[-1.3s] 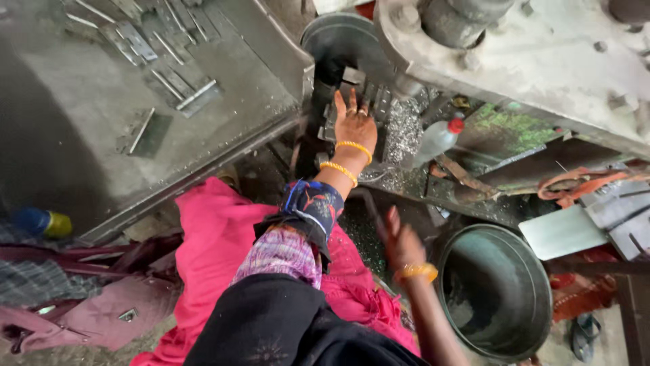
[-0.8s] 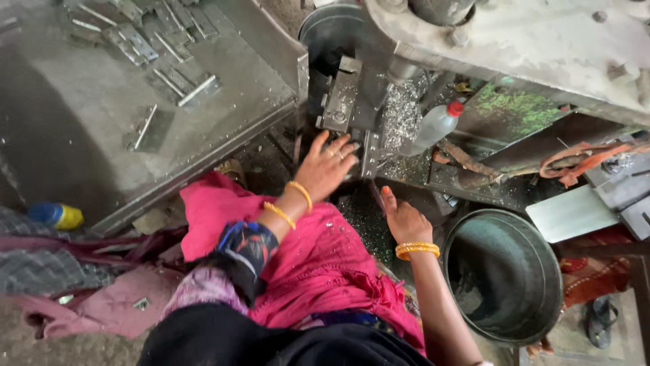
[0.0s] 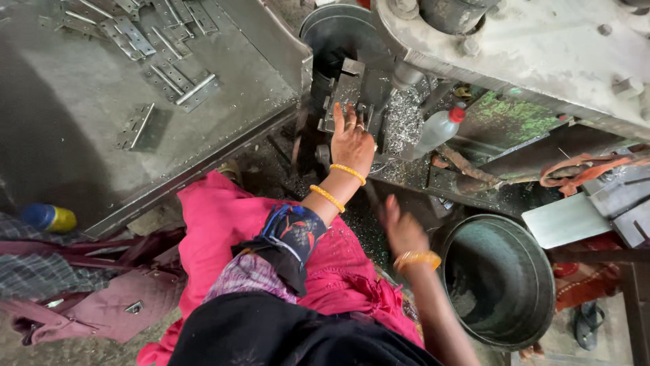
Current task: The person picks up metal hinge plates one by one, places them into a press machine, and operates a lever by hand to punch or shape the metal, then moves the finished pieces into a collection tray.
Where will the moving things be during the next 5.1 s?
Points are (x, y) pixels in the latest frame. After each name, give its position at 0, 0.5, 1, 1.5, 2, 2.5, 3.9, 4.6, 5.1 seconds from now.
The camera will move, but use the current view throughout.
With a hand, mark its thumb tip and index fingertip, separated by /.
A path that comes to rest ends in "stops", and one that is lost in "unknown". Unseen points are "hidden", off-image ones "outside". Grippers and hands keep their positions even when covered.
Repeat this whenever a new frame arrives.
metal hinge with pin: (197, 90) (197, 90) (197, 90) (197, 90) (237, 109) (249, 111) stops
metal hinge with pin: (170, 80) (170, 80) (170, 80) (170, 80) (171, 83) (215, 101) stops
metal hinge with pin: (365, 118) (366, 107) (370, 110) (386, 97) (386, 97) (386, 97) hidden hidden hidden
left hand: (369, 149)/(358, 140) (367, 135)/(363, 122) (364, 131)/(362, 116) (334, 114)/(331, 109) (235, 100)/(230, 100) (159, 124)/(158, 120) (367, 131)/(365, 114) (365, 124)/(364, 111) (362, 123)/(361, 109)
right hand: (386, 205)/(392, 223) (379, 217)/(382, 234) (385, 214)/(387, 240) (396, 214)/(401, 237) (400, 210)/(404, 239) (399, 209)/(405, 242) (380, 215)/(386, 232) (389, 208)/(390, 219) (380, 214)/(385, 236)

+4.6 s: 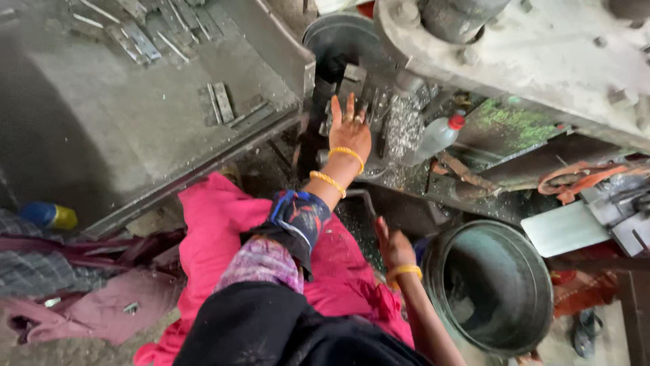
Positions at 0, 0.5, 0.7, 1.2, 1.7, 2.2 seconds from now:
bent metal press lever: (370, 208) (364, 208) (369, 210) (380, 204) (371, 195) (366, 207)
metal hinge with pin: hidden hidden hidden hidden (366, 130) (357, 116)
left hand: (361, 130)/(360, 117) (358, 129)/(357, 115) (360, 126)/(359, 116) (355, 163)/(361, 154) (368, 144)/(364, 135) (360, 147)/(358, 136)
right hand: (383, 213)/(384, 225) (374, 219)/(379, 242) (383, 215)/(391, 237) (391, 199)/(401, 220) (383, 202)/(390, 216) (380, 218)/(383, 239)

